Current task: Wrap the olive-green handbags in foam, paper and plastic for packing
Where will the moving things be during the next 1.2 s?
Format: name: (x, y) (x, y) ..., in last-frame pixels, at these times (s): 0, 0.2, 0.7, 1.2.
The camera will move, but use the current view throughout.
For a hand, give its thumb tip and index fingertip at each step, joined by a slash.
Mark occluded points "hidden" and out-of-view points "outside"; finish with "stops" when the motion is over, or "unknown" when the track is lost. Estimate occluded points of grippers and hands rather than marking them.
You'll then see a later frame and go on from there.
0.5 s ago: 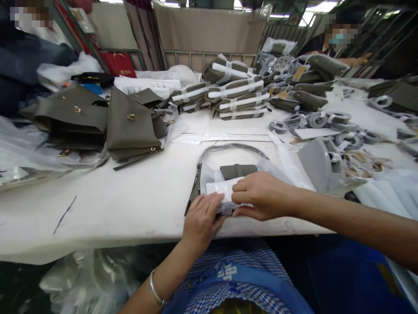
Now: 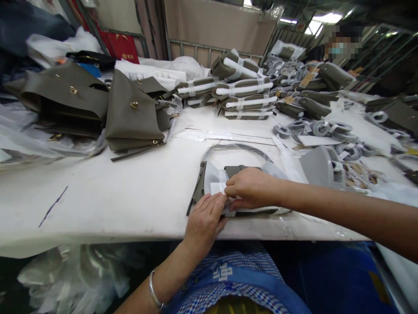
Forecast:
right hand: (232, 206)/(234, 198) (232, 206)/(232, 197) (230, 199)/(229, 196) (224, 196)/(226, 188)

